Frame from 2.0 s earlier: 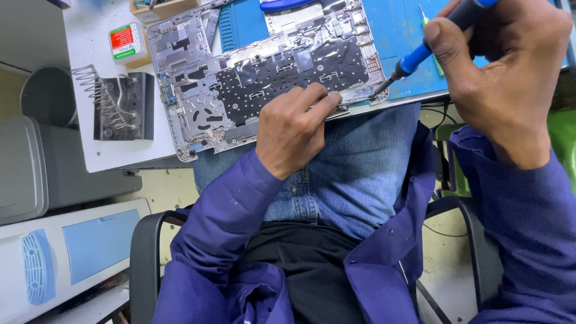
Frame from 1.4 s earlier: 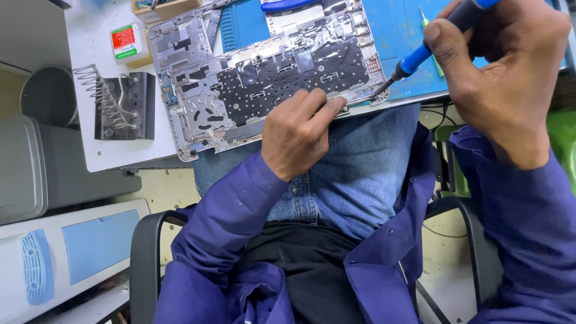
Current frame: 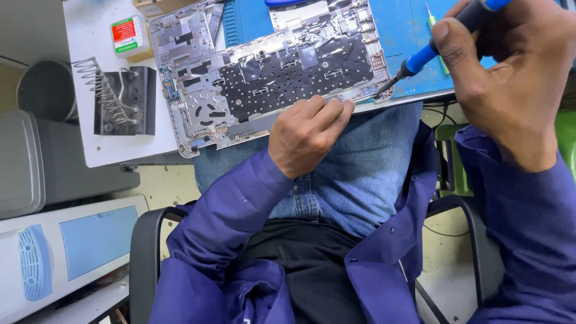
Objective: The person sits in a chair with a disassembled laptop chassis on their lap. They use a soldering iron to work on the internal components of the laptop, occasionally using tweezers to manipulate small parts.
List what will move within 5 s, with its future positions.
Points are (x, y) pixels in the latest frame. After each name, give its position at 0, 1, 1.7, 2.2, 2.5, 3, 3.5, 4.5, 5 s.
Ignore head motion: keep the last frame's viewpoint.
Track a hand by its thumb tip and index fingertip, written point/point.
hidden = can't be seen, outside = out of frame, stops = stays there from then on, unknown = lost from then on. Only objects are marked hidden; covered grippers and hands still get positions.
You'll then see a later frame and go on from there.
blue and black soldering iron: (466, 18) (456, 24) (453, 31) (458, 26) (462, 23) (461, 23) (451, 20) (451, 33) (452, 32)
right hand: (436, 11)/(450, 24) (424, 15)/(442, 29) (431, 16)/(450, 43) (443, 20)/(456, 32) (433, 18)/(439, 30) (430, 28)/(441, 30) (423, 24)/(434, 25) (426, 33)/(436, 36) (425, 35)/(437, 38)

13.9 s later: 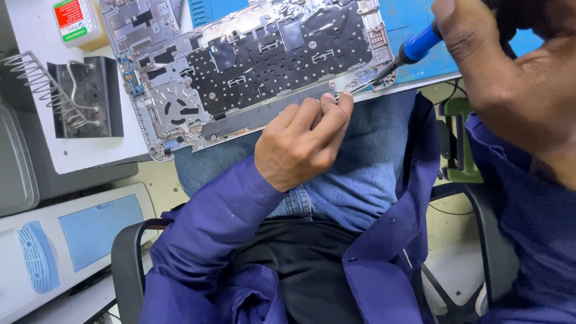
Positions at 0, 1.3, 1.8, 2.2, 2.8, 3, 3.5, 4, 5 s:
blue and black soldering iron: (468, 7) outside (473, 0) outside stops
right hand: outside/(465, 1) outside/(456, 8) outside/(458, 2) outside/(455, 3) stops

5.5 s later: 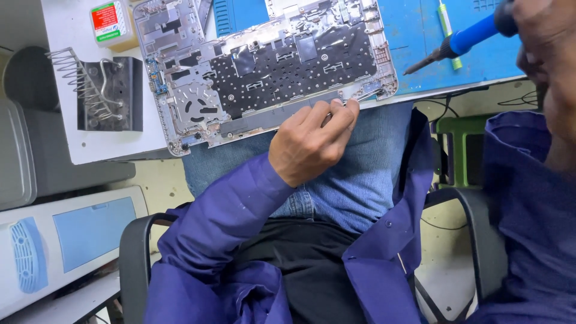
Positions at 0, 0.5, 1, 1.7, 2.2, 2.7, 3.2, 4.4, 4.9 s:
blue and black soldering iron: (504, 20) (477, 27) outside (561, 12) (543, 22) (528, 20) (525, 20) stops
left hand: (340, 103)/(353, 102) (339, 102)/(352, 101) (338, 106)/(348, 104) (343, 107)/(343, 113) (344, 107)/(346, 111) stops
right hand: (529, 21)/(522, 51) (440, 27)/(462, 36) outside outside outside/(554, 2) outside/(535, 7) outside/(530, 7) outside/(531, 8) outside/(530, 5)

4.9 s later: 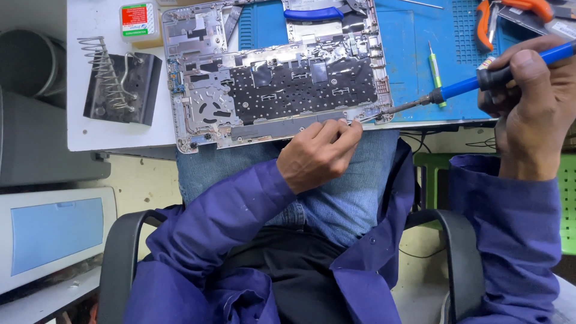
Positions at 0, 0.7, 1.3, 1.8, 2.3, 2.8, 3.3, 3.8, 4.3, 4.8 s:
right hand: (518, 49)/(501, 65) (531, 51)/(512, 66) (518, 50)/(503, 65) stops

